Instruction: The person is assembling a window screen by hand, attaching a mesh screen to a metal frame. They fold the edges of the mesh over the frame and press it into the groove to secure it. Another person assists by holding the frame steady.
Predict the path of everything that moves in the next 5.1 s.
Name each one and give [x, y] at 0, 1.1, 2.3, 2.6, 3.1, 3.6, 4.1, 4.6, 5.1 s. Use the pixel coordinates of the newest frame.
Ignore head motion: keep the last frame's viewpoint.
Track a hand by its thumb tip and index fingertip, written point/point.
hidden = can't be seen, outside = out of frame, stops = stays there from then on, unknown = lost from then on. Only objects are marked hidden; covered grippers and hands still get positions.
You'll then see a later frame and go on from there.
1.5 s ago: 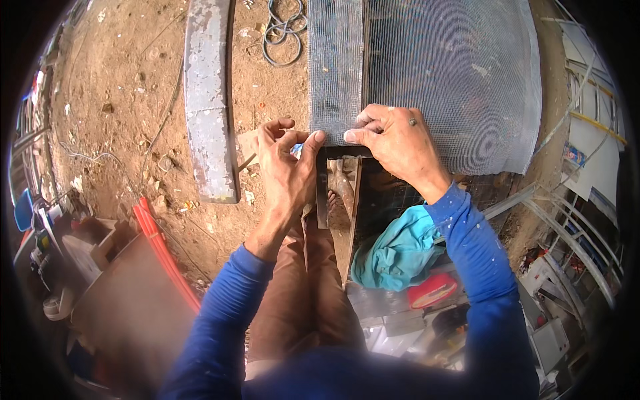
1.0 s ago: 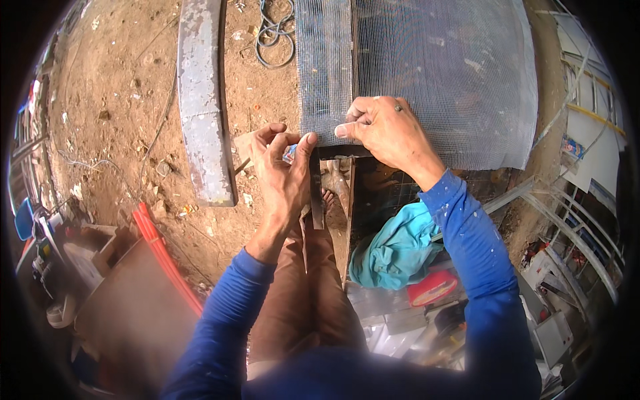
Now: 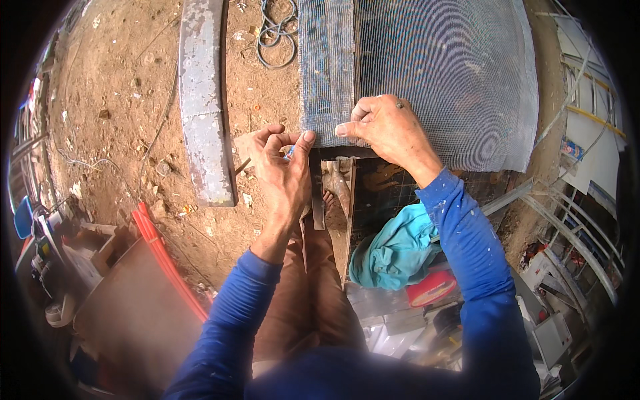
gray mesh screen sheet: [420, 68] [421, 63] [425, 68] [425, 69] [425, 71] [425, 68] [423, 67] [427, 62] [434, 60]
left hand: [312, 135]/[300, 142] [314, 131]/[300, 141] [328, 142]/[314, 137] [334, 141]/[324, 141] [342, 147]/[321, 143] [346, 149]/[326, 138] [314, 142]/[322, 136] [307, 137]/[314, 135] [307, 124]/[300, 129]

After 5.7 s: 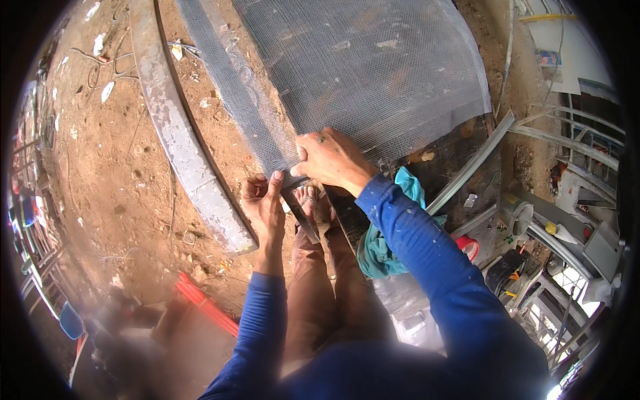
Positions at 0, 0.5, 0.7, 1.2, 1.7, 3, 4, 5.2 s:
gray mesh screen sheet: [340, 60] [340, 62] [339, 66] [344, 76] [349, 83] [352, 87] [352, 87] [354, 80]
left hand: [277, 171]/[268, 178] [279, 171]/[270, 180] [279, 171]/[270, 179] [281, 172]/[272, 179] [285, 174]/[292, 179] [288, 172]/[293, 176] [299, 178]/[302, 181] [337, 160]/[341, 166]
right hand: [300, 171]/[307, 157] [360, 171]/[358, 159] [363, 175]/[360, 160] [368, 159]/[376, 146] [329, 192]/[325, 182] [319, 167]/[325, 165] [357, 158]/[358, 143] [353, 134]/[357, 147]

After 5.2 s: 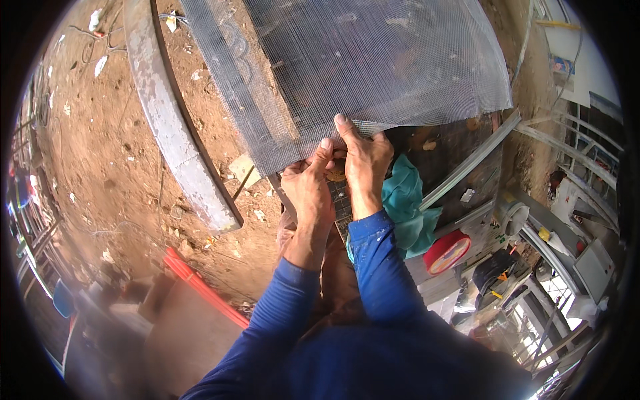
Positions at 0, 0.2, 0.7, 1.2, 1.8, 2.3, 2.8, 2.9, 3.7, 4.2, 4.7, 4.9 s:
gray mesh screen sheet: [348, 55] [346, 51] [344, 53] [349, 47] [356, 49] [357, 47] [356, 46] [354, 50] [343, 66] [336, 68] [335, 67] [338, 64]
left hand: [323, 142]/[327, 149] [319, 140]/[326, 147] [311, 145]/[316, 151] [321, 144]/[327, 145] [319, 142]/[333, 149] [348, 131]/[347, 130] [337, 143]/[339, 142] [327, 150]/[330, 148] [322, 150]/[319, 147] [340, 143]/[334, 137] [337, 139]/[333, 140] [338, 139]/[336, 142]
right hand: [342, 115]/[346, 130] [337, 119]/[343, 131] [334, 132]/[347, 126] [336, 132]/[351, 123] [372, 117]/[375, 107] [367, 113]/[370, 112] [399, 144]/[403, 101] [398, 155]/[401, 103] [370, 118]/[376, 122] [375, 112]/[379, 116] [376, 133]/[378, 114] [371, 124]/[376, 114]

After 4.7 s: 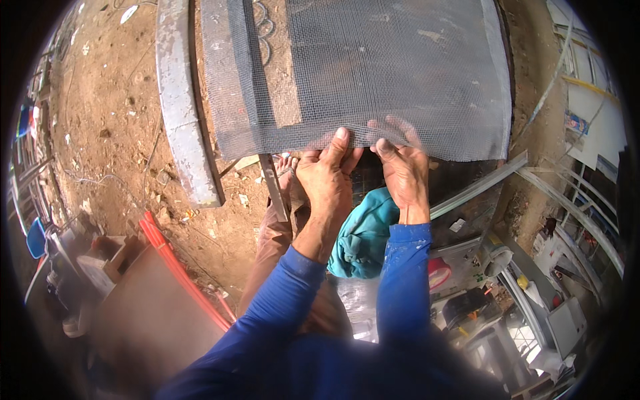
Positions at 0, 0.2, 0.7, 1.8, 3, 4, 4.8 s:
gray mesh screen sheet: [356, 60] [360, 58] [361, 56] [369, 53] [370, 54] [367, 46] [374, 41]
left hand: [340, 132]/[335, 134] [341, 133]/[338, 137] [355, 131]/[347, 137] [369, 133]/[357, 124] [395, 127]/[370, 127] [347, 135]/[350, 141] [256, 149]/[275, 147]
right hand: [382, 135]/[388, 118] [379, 125]/[386, 118] [376, 120]/[380, 120] [406, 104]/[407, 111] [404, 110]/[403, 113] [414, 107]/[416, 109] [422, 107]/[421, 110]

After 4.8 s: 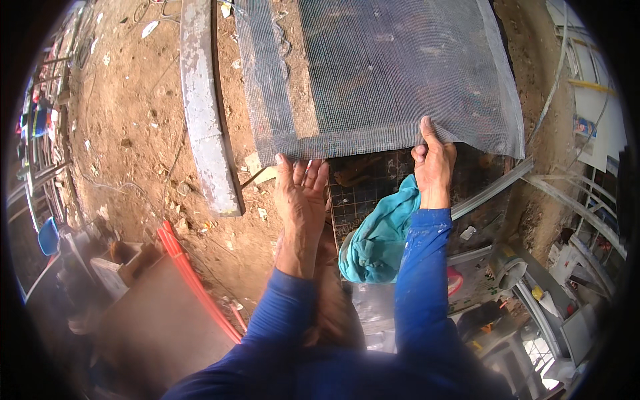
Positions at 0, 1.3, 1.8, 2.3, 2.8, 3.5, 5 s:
gray mesh screen sheet: [380, 60] [412, 31] [412, 38] [415, 62] [414, 65] [414, 67] [433, 28]
left hand: [278, 158]/[295, 157] [391, 132]/[398, 135] [386, 133]/[393, 135] [379, 137]/[385, 139] [415, 138]/[417, 142] [436, 139]/[430, 139] [423, 139]/[441, 114]
right hand: [426, 118]/[427, 121] [444, 150]/[448, 134] [448, 138]/[443, 124] [449, 130]/[444, 131] [448, 127]/[443, 130] [455, 127]/[450, 133] [450, 138]/[443, 128]

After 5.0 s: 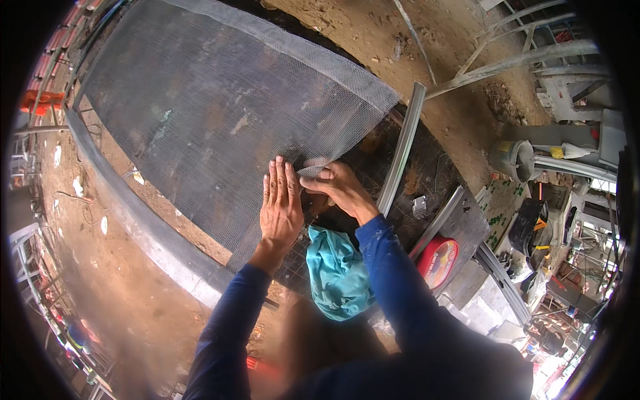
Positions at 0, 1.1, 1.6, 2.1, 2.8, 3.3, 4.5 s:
right hand: [307, 177]/[306, 166] [326, 134]/[334, 145] [330, 150]/[329, 148] [319, 155]/[323, 156] [318, 157]/[327, 156] [310, 168]/[318, 168] [320, 154]/[327, 155]

